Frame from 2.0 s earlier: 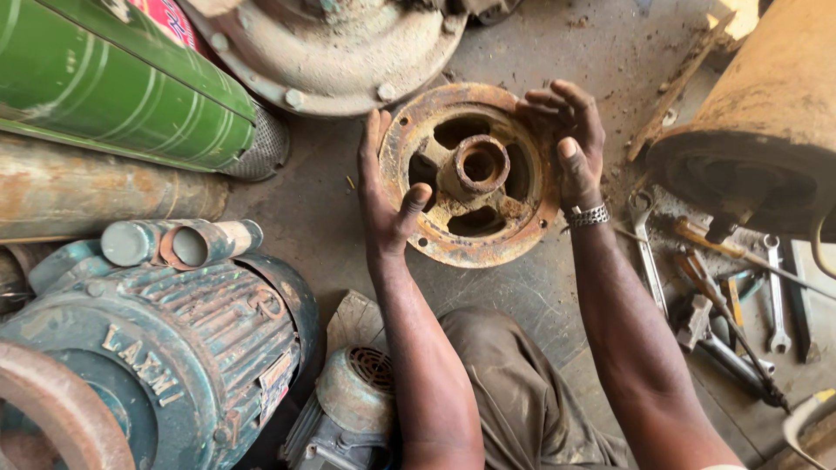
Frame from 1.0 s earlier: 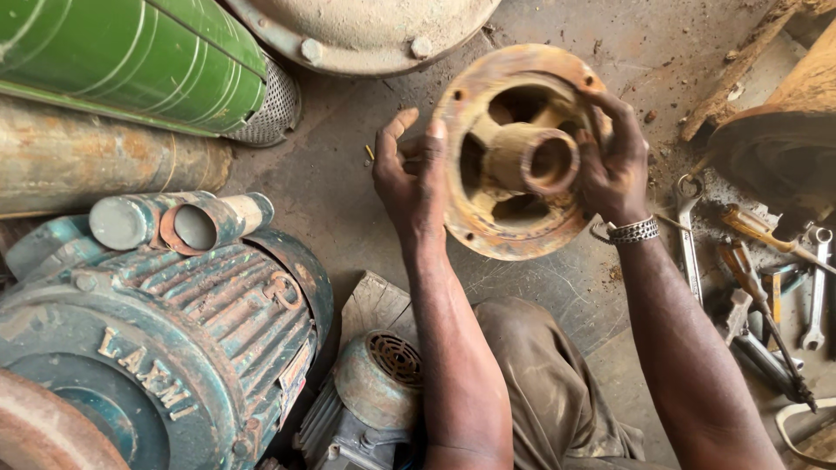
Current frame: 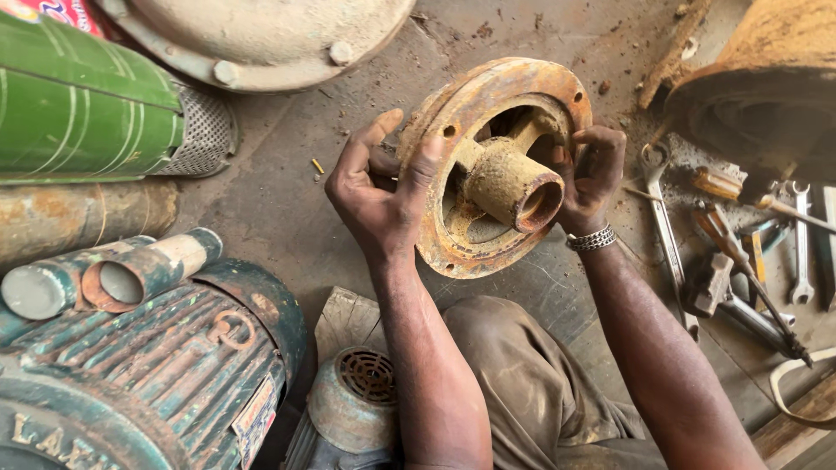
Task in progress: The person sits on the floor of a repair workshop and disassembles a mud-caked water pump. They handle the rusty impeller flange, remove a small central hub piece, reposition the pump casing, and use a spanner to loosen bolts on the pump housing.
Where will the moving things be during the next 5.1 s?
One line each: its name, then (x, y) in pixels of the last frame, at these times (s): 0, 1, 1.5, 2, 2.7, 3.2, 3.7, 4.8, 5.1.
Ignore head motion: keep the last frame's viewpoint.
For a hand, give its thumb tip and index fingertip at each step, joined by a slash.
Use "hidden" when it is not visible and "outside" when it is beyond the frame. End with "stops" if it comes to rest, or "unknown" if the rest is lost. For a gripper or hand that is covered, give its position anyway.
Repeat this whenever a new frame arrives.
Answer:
rusty round spoked flange: (496, 167) (504, 178) (489, 173) (463, 157) (463, 156) (454, 157) (460, 157) stops
left hand: (431, 142)/(395, 120) (494, 154)/(442, 141) (456, 138)/(412, 136) (407, 136)/(381, 118) (391, 144)/(370, 131) (375, 156)/(347, 144) (430, 128)/(389, 104) (414, 122)/(402, 98) (407, 131)/(379, 107)
right hand: (559, 148)/(581, 137) (564, 162)/(582, 158) (558, 152)/(571, 148) (521, 131)/(541, 105) (517, 131)/(537, 89) (510, 116)/(517, 82) (509, 139)/(511, 97) (454, 199)/(473, 160) (464, 203)/(471, 173)

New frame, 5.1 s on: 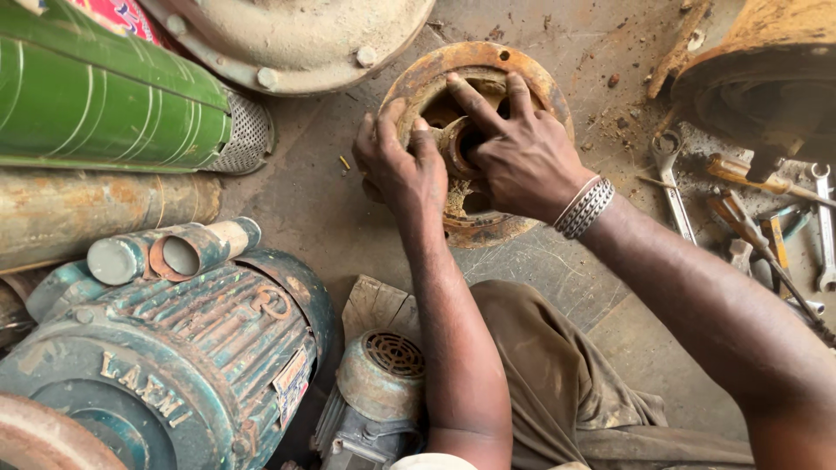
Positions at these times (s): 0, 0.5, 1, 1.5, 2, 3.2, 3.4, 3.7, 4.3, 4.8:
rusty round spoked flange: (475, 144) (478, 143) (478, 142) (461, 149) (449, 151) (481, 157) stops
small brass bushing ring: hidden hidden hidden hidden hidden (835, 299) (834, 297) (819, 283) (656, 165) (463, 142)
left hand: (424, 125)/(399, 105) (430, 119)/(404, 99) (442, 120)/(412, 100) (430, 122)/(397, 105) (420, 119)/(394, 103) (807, 261)/(793, 248) (805, 286)/(796, 283) (793, 288)/(780, 284) (664, 203)/(647, 180) (474, 169)/(465, 155)
right hand: (478, 191)/(484, 163) (483, 184)/(478, 161) (477, 185)/(476, 151) (579, 173)/(605, 123) (813, 99)/(779, 92) (800, 335)/outside (831, 343)/(835, 260) (812, 324)/(819, 246) (623, 287)/(669, 226) (578, 282)/(607, 243)

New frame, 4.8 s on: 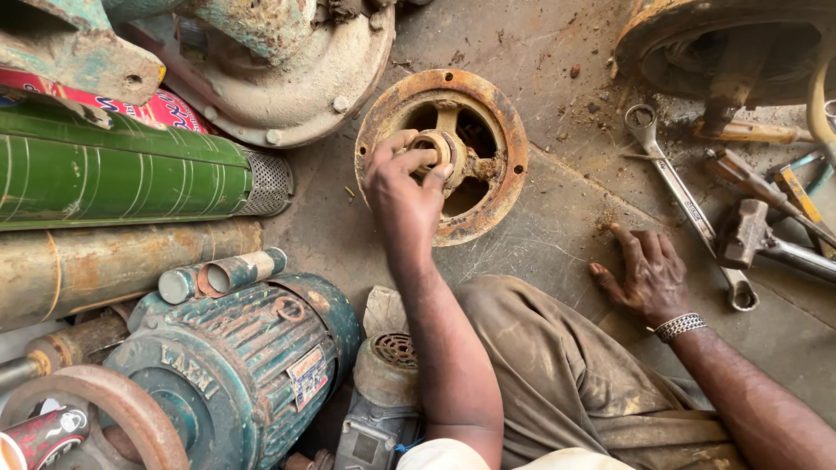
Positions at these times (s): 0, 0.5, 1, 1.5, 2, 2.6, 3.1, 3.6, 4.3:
small brass bushing ring: (428, 150) (436, 150) (431, 145) (417, 134) (433, 154) (433, 153) stops
left hand: (445, 172)/(432, 160) (444, 172)/(439, 160) (443, 152)/(427, 149) (433, 150)/(416, 137) (447, 176)/(425, 164) (442, 177)/(425, 169) (444, 174)/(419, 151) (447, 161)/(414, 148) (616, 295)/(613, 266)
right hand: (594, 267)/(619, 223) (591, 269)/(609, 228) (591, 270)/(609, 230) (593, 267)/(610, 228) (593, 267)/(609, 228) (592, 266)/(608, 230) (592, 266)/(607, 230) (589, 264)/(608, 224) (653, 291)/(679, 256)

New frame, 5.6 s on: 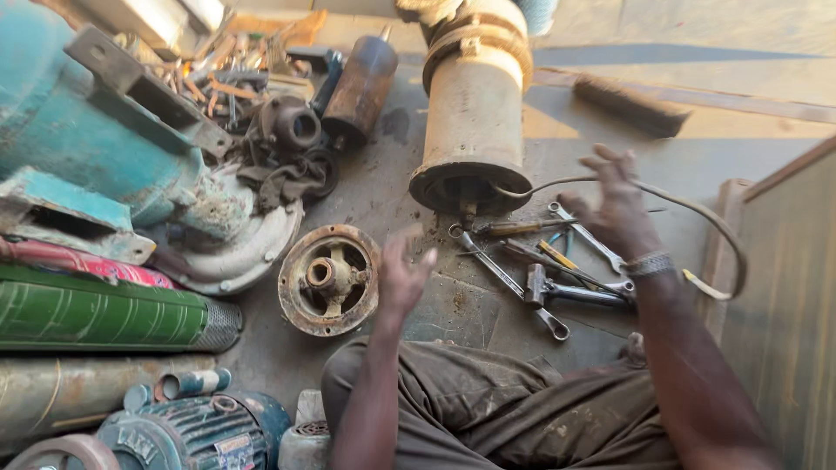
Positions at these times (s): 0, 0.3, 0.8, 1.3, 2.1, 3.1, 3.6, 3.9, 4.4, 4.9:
mud-caked pump casing with cable: (474, 117) (474, 113) (468, 152) (465, 154) (468, 142) (468, 144) (467, 126) (467, 127) (467, 137) (466, 144)
long screwdriver with amber handle: (542, 225) (542, 225) (542, 225) (570, 231) (573, 225) (596, 193) (628, 183) (663, 179) (607, 167) (607, 167)
long double-ended ring spanner: (507, 279) (507, 279) (507, 279) (532, 276) (536, 277) (528, 284) (528, 284) (528, 284) (528, 284) (536, 273)
screwdriver with dark brown handle: (542, 258) (542, 258) (542, 258) (596, 280) (593, 277) (568, 270) stops
yellow utility knife: (558, 256) (558, 256) (558, 256) (580, 265) (570, 257) (559, 237) stops
left hand: (431, 254)/(415, 231) (439, 171)/(427, 160) (441, 180)/(429, 174) stops
right hand: (565, 197)/(583, 161) (568, 201)/(576, 171) (506, 276)/(499, 227) (538, 286)/(527, 250) (516, 260)/(517, 228) (598, 178)/(598, 160) (673, 208)/(679, 209) (709, 217)/(717, 193) (546, 327)/(515, 304) (542, 318)/(542, 293)

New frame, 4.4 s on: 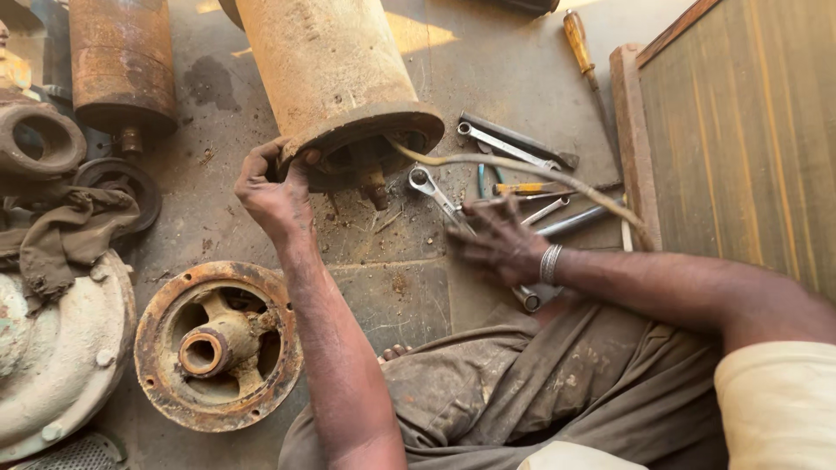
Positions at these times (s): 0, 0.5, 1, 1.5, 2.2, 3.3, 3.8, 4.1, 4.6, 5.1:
mud-caked pump casing with cable: (334, 72) (338, 83) (335, 75) (333, 67) (333, 73) (316, 49) (327, 66) (329, 85) (312, 38) (301, 35)
long double-ended ring spanner: (470, 235) (474, 219) (485, 185) (509, 91) (509, 91) (573, 60) (541, 51) stops
silver combination spanner: (508, 148) (508, 148) (510, 150) (512, 129) (544, 64) (544, 56) (538, 55) (534, 54) stops
small sledgehammer with steel handle: (549, 232) (549, 232) (570, 217) (577, 196) (575, 120) (563, 137) (555, 136) stops
screwdriver with dark brown handle: (509, 201) (512, 203) (552, 179) (585, 70) (585, 70) (585, 70) hidden hidden hidden hidden
yellow utility knife: (522, 188) (522, 188) (522, 188) (522, 188) (577, 105) hidden hidden hidden hidden hidden
dark steel chisel: (519, 140) (519, 140) (519, 140) (519, 140) (552, 49) (543, 43) (535, 40) (531, 39) stops
small open-ended spanner: (546, 210) (546, 210) hidden hidden (510, 132) (518, 139) stops
rough brown cylindrical roller: outside outside outside outside outside outside outside (531, 20) (589, 75) (577, 107)
left hand: (314, 147)/(288, 141) (315, 149)/(289, 142) (311, 148)/(287, 142) (314, 146)/(289, 139) (312, 151)/(288, 145) (317, 140)/(293, 134) (310, 149)/(296, 149) (313, 164)/(296, 161) (319, 143)/(301, 144) (329, 131)/(300, 133)
right hand: (494, 267)/(454, 256) (486, 258)/(474, 231) (482, 173)/(467, 156) (507, 221)/(474, 195) (499, 119)/(520, 77) (574, 129)/(569, 129) (485, 27)/outside unknown

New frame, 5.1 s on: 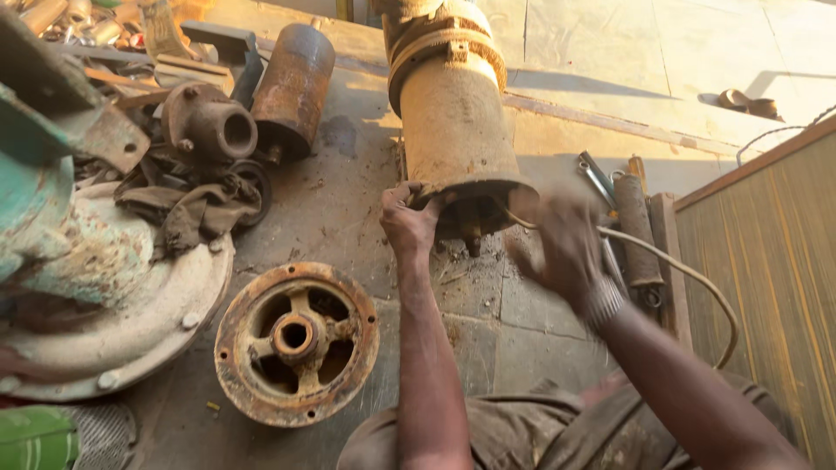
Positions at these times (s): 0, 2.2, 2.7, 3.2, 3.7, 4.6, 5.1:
mud-caked pump casing with cable: (453, 124) (509, 166) (496, 160) (482, 153) (475, 141) (468, 147) (479, 132)
small open-ended spanner: (578, 246) (578, 246) (578, 246) (578, 246) (578, 246) (542, 254) (550, 262)
right hand: (510, 234)/(517, 216) (605, 185)/(594, 161) unknown

